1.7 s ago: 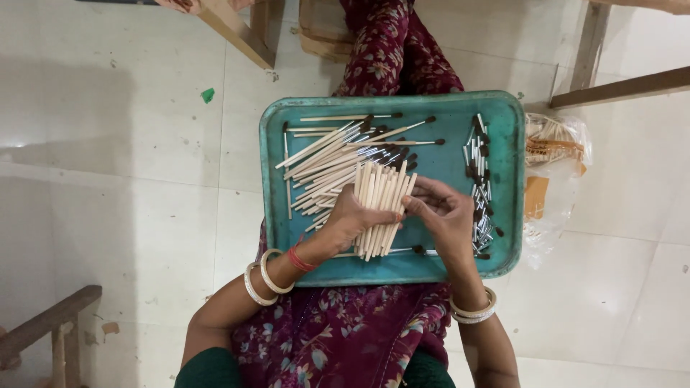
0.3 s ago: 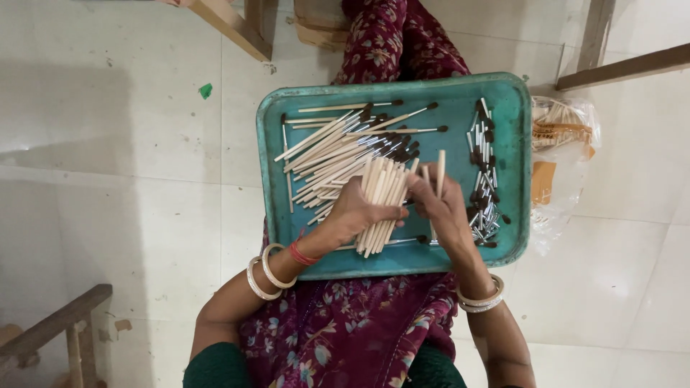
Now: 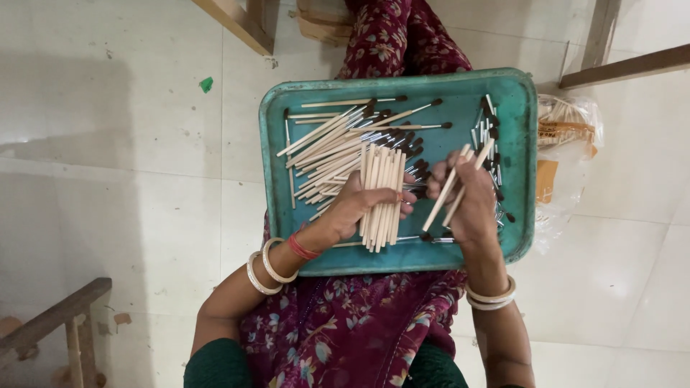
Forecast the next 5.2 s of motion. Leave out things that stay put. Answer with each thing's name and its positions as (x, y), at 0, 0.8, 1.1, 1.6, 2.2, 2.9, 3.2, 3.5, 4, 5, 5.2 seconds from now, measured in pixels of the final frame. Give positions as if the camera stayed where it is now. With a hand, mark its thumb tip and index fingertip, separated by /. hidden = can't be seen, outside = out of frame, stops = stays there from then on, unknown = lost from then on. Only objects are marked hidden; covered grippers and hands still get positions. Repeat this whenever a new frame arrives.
bundle of wooden sticks: (382, 194) (381, 196) (387, 202) (380, 195) (380, 188) (387, 203) (386, 203) (383, 201) (380, 191) (388, 201) (392, 206)
bundle of wooden sticks: (457, 185) (465, 189) (458, 187) (465, 186) (440, 218) (451, 185) (458, 178) (454, 181) (463, 202) (480, 173) (451, 184)
left hand: (398, 197)/(407, 181) (403, 201)/(405, 180) (407, 208)/(408, 187) (399, 193)/(404, 175) (399, 188)/(399, 168) (410, 210)/(408, 190) (410, 206)/(411, 191) (402, 204)/(410, 189) (396, 192)/(407, 168) (409, 208)/(410, 183) (414, 215)/(412, 194)
right hand: (460, 158)/(449, 169) (417, 195)/(421, 177) (414, 190)/(414, 181) (464, 164)/(449, 177) (410, 212)/(404, 200) (418, 189)/(423, 180) (445, 165)/(435, 181) (426, 179)/(425, 179) (426, 202)/(431, 191) (464, 173)/(460, 175) (413, 197)/(424, 188)

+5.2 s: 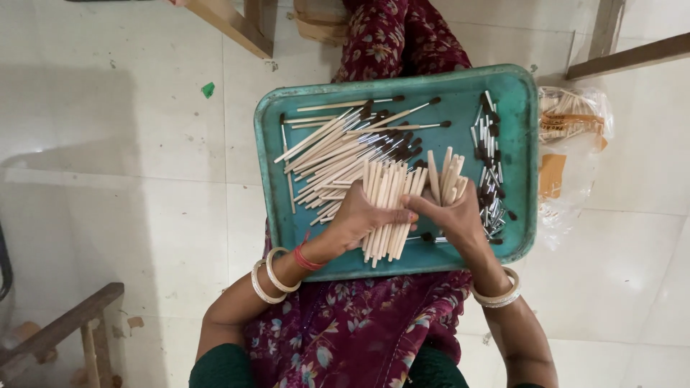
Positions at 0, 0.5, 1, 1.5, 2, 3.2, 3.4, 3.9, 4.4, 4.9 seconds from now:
bundle of wooden sticks: (389, 207) (394, 208) (384, 207) (382, 204) (383, 199) (378, 198) (369, 190) (373, 193) (379, 200) (369, 194)
bundle of wooden sticks: (448, 183) (449, 180) (468, 180) (507, 176) (490, 162) (482, 199) (443, 219) (434, 215) (472, 174) (422, 218)
left hand: (411, 216)/(409, 195) (408, 211)/(409, 193) (410, 210)/(410, 193) (403, 205)/(411, 191) (405, 202)/(410, 186) (399, 193)/(401, 180) (392, 185)/(390, 171) (394, 185)/(397, 173) (398, 195)/(406, 184) (397, 185)/(400, 172)
right hand: (410, 198)/(421, 188) (414, 191)/(419, 185) (452, 170)/(446, 167) (483, 161)/(488, 161) (452, 164)/(462, 159) (437, 188)/(452, 187) (410, 213)/(410, 200) (411, 219)/(402, 196) (447, 172)/(444, 167) (406, 222)/(397, 199)

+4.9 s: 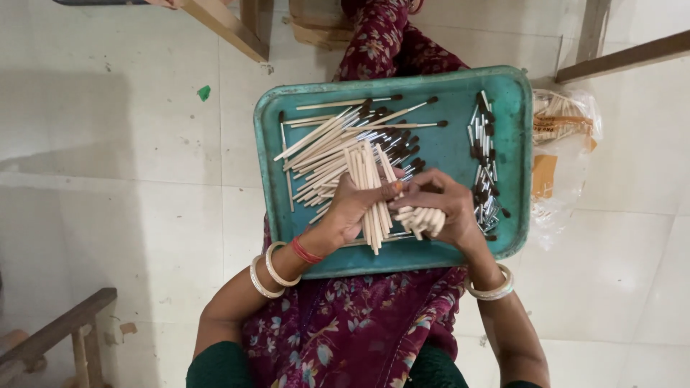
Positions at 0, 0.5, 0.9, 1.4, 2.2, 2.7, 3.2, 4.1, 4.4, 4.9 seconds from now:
bundle of wooden sticks: (370, 194) (385, 210) (386, 211) (390, 214) (382, 203) (395, 222) (381, 183) (380, 185) (381, 186) (392, 199)
bundle of wooden sticks: (423, 219) (481, 189) (466, 186) (457, 181) (454, 202) (477, 167) (479, 195) (487, 186) (422, 229) (473, 174)
left hand: (397, 185)/(400, 172) (409, 215)/(413, 204) (408, 212)/(412, 202) (410, 209)/(414, 204) (405, 196)/(412, 199) (404, 240)/(412, 234) (399, 194)/(409, 190) (397, 194)/(407, 189) (398, 195)/(402, 186) (406, 208)/(416, 200)
right hand: (406, 222)/(398, 199) (452, 191)/(463, 188) (429, 189)/(434, 182) (432, 178)/(431, 174) (426, 193)/(436, 182) (441, 168)/(457, 161) (431, 189)/(448, 187) (444, 181)/(453, 174) (409, 215)/(405, 202) (448, 177)/(456, 166)

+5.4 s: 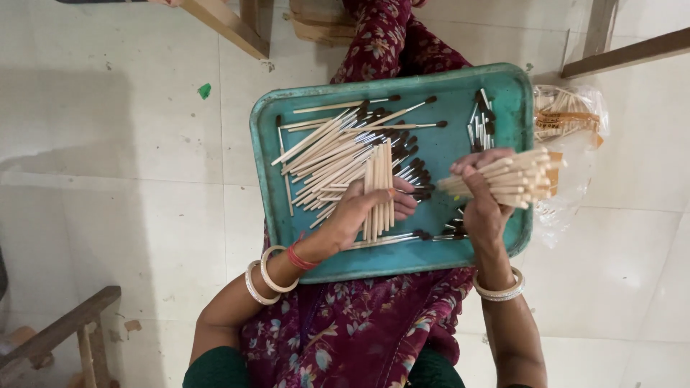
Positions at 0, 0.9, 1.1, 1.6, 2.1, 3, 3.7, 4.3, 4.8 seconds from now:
bundle of wooden sticks: (378, 191) (382, 190) (383, 195) (386, 206) (378, 199) (381, 193) (388, 217) (380, 196) (390, 195)
bundle of wooden sticks: (505, 179) (427, 225) (427, 229) (470, 178) (491, 179) (425, 227) (444, 187) (457, 213) (420, 232)
left hand: (393, 192)/(408, 189) (401, 191)/(410, 191) (400, 191)/(410, 189) (405, 206)/(419, 204) (394, 192)/(409, 192) (390, 180)/(409, 181) (401, 210)/(412, 209) (383, 175)/(400, 171) (392, 184)/(412, 181)
right hand: (461, 171)/(474, 162) (404, 220)/(397, 210) (406, 220)/(401, 209) (436, 187)/(451, 162) (455, 182)/(462, 170) (399, 223)/(394, 213) (411, 199)/(416, 184) (429, 195)/(437, 185) (393, 227)/(389, 222)

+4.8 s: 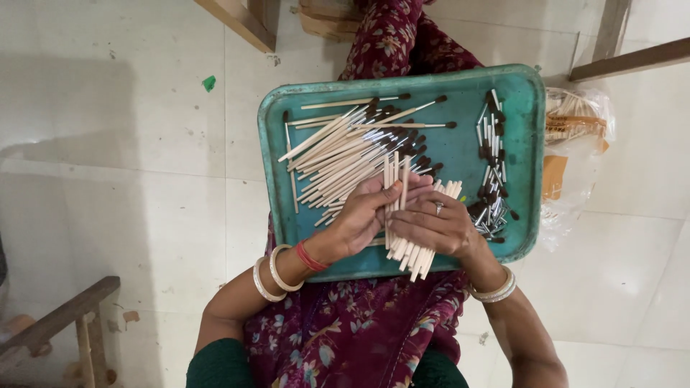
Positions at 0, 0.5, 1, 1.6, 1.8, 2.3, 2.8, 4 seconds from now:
bundle of wooden sticks: (424, 230) (476, 209) (500, 172) (513, 166) outside outside outside outside
left hand: (397, 181)/(417, 178) (391, 188)/(407, 157) (406, 215)/(413, 162) (435, 173)/(464, 119) (563, 95)/outside outside outside outside
right hand: (397, 225)/(393, 219) (418, 224)/(425, 203) (452, 167)/(475, 150) (493, 165)/(485, 132) outside outside outside outside

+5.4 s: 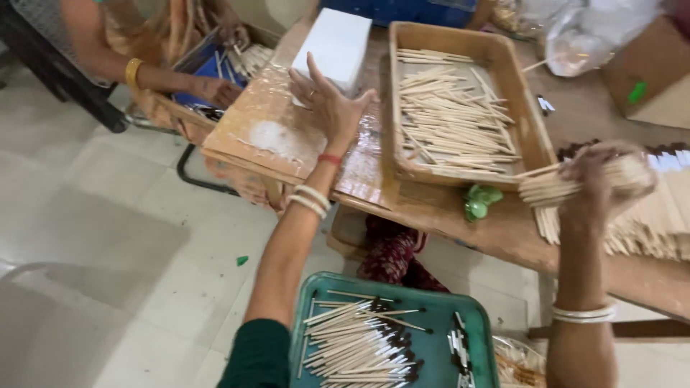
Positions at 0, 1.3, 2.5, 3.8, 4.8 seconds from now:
bundle of wooden sticks: (585, 181) (371, 43) (517, 123) (395, 171) (394, 162)
white cardboard box: (332, 54) (311, 17) (355, 66) (327, 66) (348, 75)
left hand: (376, 92)/(312, 55) (291, 63)/(304, 58) (364, 104)/(331, 83) (348, 109)/(309, 77) (336, 97)/(305, 86)
right hand: (590, 151)/(606, 152) (363, 28)/(363, 24) (574, 86)/(572, 108) (380, 147)/(386, 151) (381, 144)/(385, 143)

